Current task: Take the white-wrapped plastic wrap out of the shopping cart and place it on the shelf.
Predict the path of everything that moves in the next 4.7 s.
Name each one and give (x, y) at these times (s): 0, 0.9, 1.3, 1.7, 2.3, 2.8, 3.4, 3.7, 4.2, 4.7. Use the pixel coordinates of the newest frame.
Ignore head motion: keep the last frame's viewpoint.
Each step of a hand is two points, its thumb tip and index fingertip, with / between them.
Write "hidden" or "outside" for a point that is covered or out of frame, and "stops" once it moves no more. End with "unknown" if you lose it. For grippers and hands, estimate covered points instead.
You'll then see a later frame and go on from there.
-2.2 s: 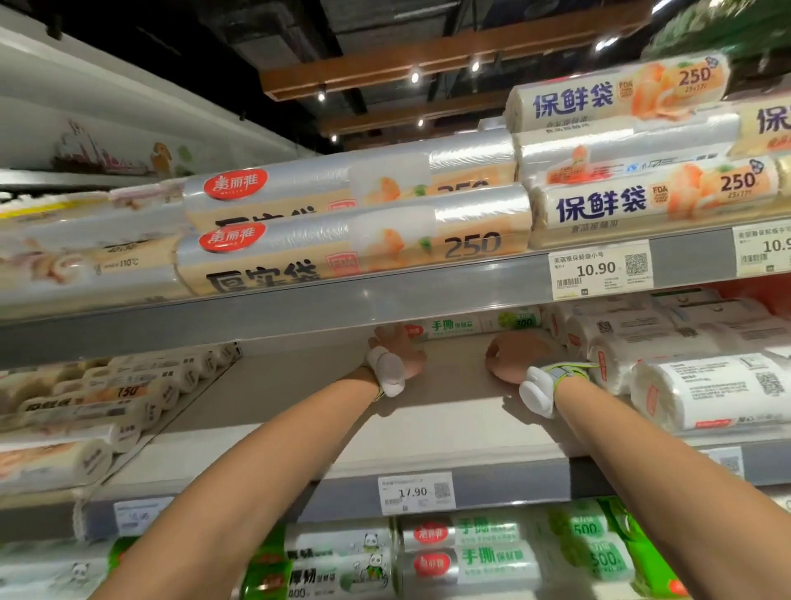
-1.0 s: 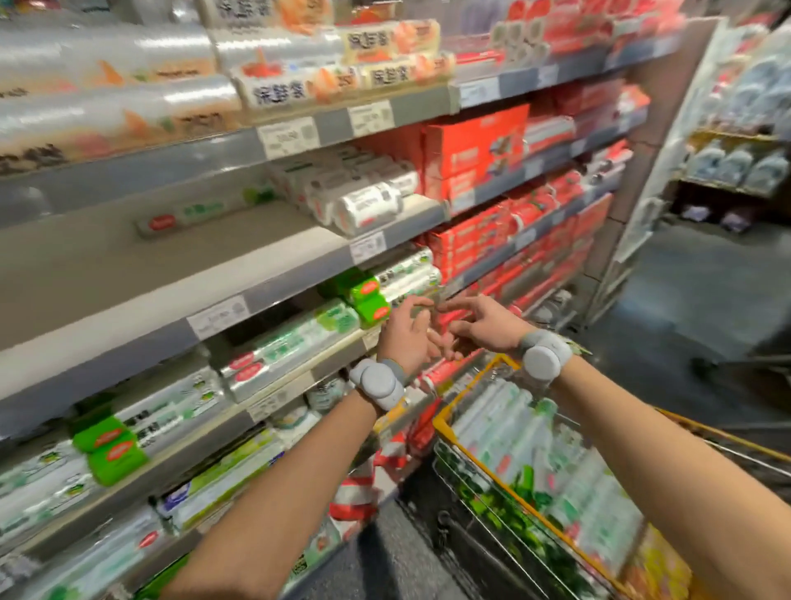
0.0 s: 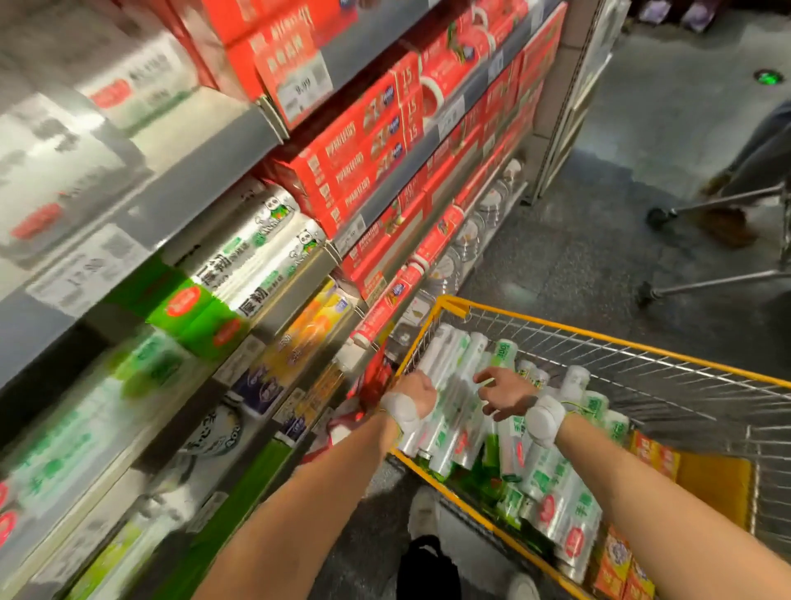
white plastic wrap roll with green label: (455, 393) (447, 386) (472, 381) (399, 406) outside outside outside outside outside outside
left hand: (427, 389)/(428, 387) (447, 388)/(426, 381) (469, 429)/(453, 409) (357, 531)/(313, 491) outside unknown
right hand: (481, 390)/(476, 384) (486, 385)/(484, 379) (501, 338)/(521, 336) (416, 358)/(439, 338) outside/(0, 390) outside outside outside outside outside

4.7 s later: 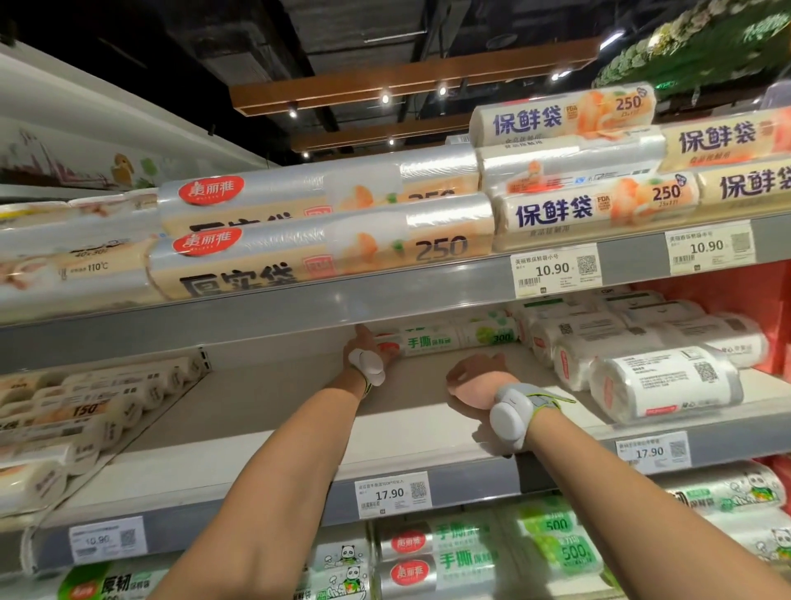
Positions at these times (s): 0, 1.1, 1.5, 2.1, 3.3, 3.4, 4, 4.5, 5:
left hand: (395, 346)/(365, 331) (447, 413)/(452, 403) outside unknown
right hand: (455, 375)/(451, 377) (487, 415)/(472, 393) outside unknown

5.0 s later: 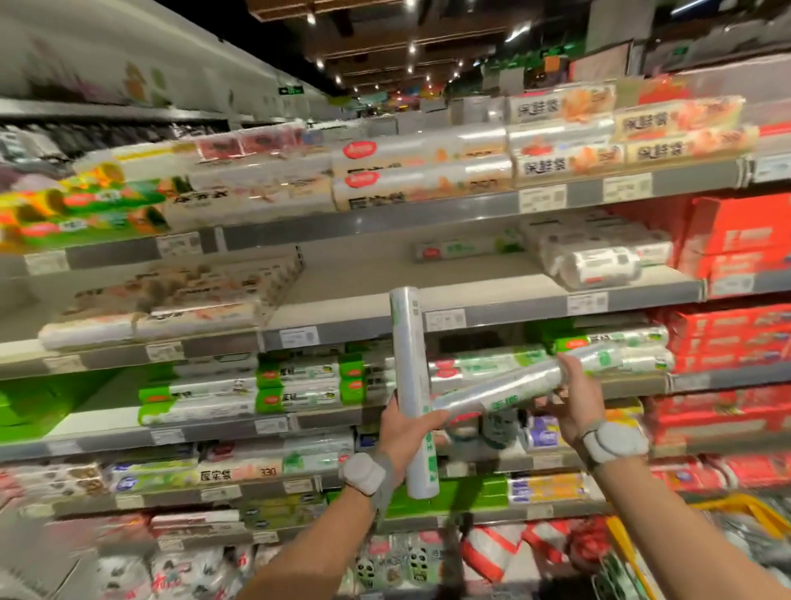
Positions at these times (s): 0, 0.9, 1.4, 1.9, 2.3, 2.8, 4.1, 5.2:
white plastic wrap roll with green label: (414, 391) (394, 308) (395, 287) (403, 282) (410, 278) (419, 276) (409, 268) (440, 284)
white plastic wrap roll with green label: (519, 386) (483, 285) (472, 268) (457, 266) (457, 257) (464, 252) (466, 243) (466, 243)
left hand: (450, 413)/(422, 390) (424, 303)/(405, 305) (415, 276)/(404, 281) (406, 266)/(408, 267) (418, 262)/(412, 264) (424, 255)/(417, 261) (414, 254)/(412, 257) (415, 300)/(421, 285)
right hand: (554, 351)/(549, 362) (530, 270)/(556, 272) (508, 256)/(536, 257) (497, 251)/(506, 264) (487, 253)/(500, 256) (488, 256)/(502, 249) (459, 248)/(461, 256) (497, 248)/(493, 253)

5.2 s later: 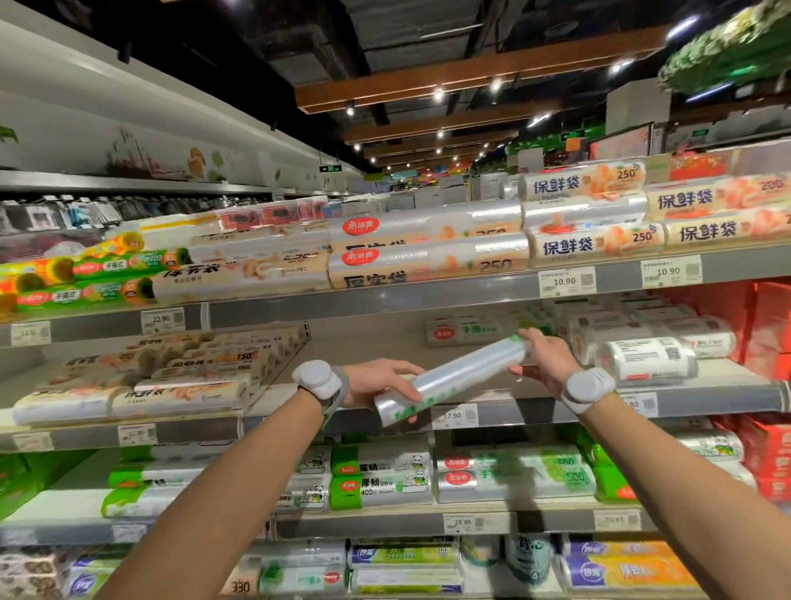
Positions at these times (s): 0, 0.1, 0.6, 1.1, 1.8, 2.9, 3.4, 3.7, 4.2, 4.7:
white plastic wrap roll with green label: (452, 379) (471, 366) (489, 347) (482, 346) (480, 364) (495, 343) stops
left hand: (421, 398)/(430, 377) (419, 387)/(422, 367) (418, 330)/(414, 348) (417, 331)/(412, 346) (432, 365)/(409, 360) (453, 341)/(428, 337) (450, 339)/(430, 338) (448, 348)/(418, 334) (505, 350)/(514, 344) (733, 533)/(739, 530)
right hand: (523, 336)/(518, 341) (541, 336)/(539, 338) (570, 322)/(564, 348) (554, 332)/(552, 343) (534, 350)/(550, 366) (514, 363)/(518, 367) (515, 366)/(516, 374) (516, 362)/(520, 373) (531, 356)/(521, 350) (741, 563)/(737, 549)

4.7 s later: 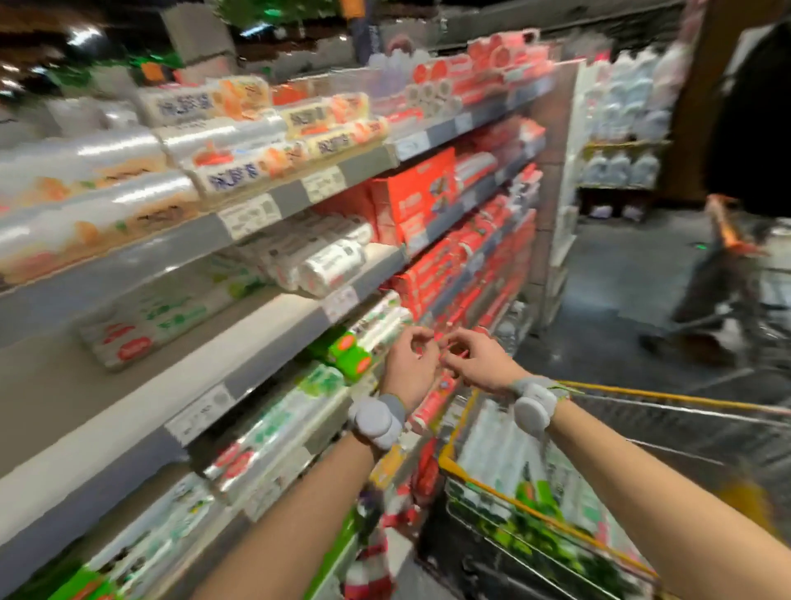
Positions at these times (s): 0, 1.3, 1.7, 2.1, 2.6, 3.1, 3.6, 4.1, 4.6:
white plastic wrap roll with green label: hidden (646, 510) (644, 528) (649, 484) (668, 409) (559, 356) (320, 364) (221, 326) (213, 331)
left hand: (435, 344)/(436, 340) (609, 456)/(613, 459) (624, 484)/(629, 487) (642, 465)/(636, 459) (644, 447)/(631, 428) (534, 408)/(495, 380) (240, 428)/(192, 443) (124, 381)/(124, 399) (144, 365)/(108, 385)
right hand: (441, 358)/(437, 352) (649, 491)/(656, 502) (631, 511)/(660, 525) (644, 463)/(663, 480) (648, 403)/(652, 428) (568, 322)/(571, 321) (365, 313)/(385, 306) (278, 282)/(301, 271) (260, 297)/(282, 291)

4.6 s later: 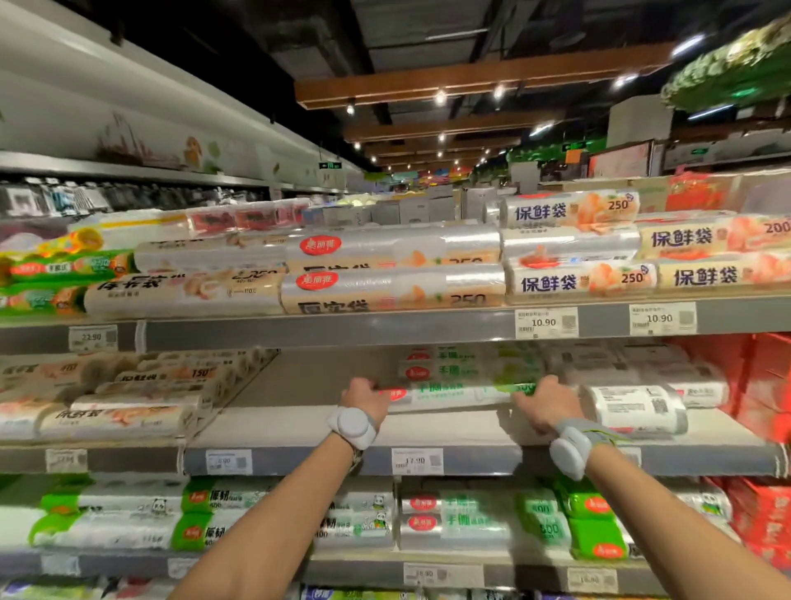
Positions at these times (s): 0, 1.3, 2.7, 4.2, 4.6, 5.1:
white plastic wrap roll with green label: (460, 395) (468, 377) (463, 373) hidden hidden hidden
left hand: (402, 390)/(380, 387) (415, 386)/(394, 366) (415, 386)/(402, 367) outside outside outside
right hand: (514, 391)/(541, 396) (504, 392)/(519, 396) (502, 390)/(510, 402) unknown

